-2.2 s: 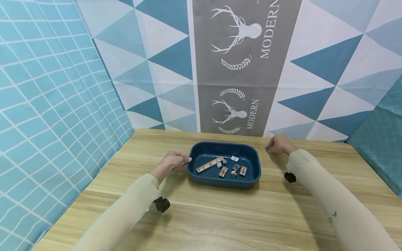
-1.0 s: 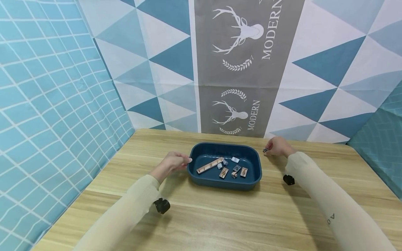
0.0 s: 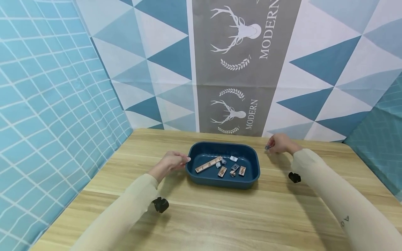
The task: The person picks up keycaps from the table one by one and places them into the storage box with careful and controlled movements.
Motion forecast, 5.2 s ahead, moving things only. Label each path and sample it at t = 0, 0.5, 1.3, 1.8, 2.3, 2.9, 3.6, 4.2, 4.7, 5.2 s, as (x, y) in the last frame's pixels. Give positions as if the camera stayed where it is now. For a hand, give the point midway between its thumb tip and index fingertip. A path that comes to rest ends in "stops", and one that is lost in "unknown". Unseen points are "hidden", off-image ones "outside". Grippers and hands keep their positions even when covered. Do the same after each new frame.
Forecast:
dark gray keycap: (267, 148) (269, 147) (269, 149) (268, 149) (262, 149) (251, 147) (237, 147) (229, 164) stops
right hand: (267, 151) (268, 151) (269, 152) (268, 152) (262, 153) (251, 150) (236, 149) (234, 150) (247, 145) (264, 145)

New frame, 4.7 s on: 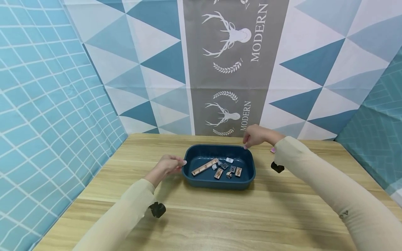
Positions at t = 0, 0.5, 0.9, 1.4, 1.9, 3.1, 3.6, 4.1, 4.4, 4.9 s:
right hand: (242, 146) (258, 146) (265, 146) (270, 147) (272, 148) stops

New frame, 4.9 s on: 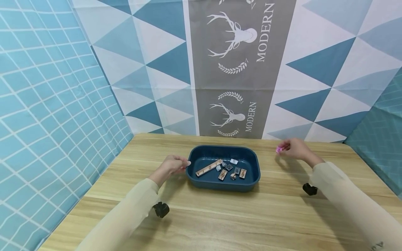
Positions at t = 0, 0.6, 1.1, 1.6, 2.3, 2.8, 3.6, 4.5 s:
pink keycap: (279, 150) (277, 149) (277, 150) (278, 148) (274, 150) (269, 153) (253, 153) (240, 162)
right hand: (277, 152) (275, 152) (275, 153) (275, 152) (271, 153) (266, 156) (250, 155) unknown

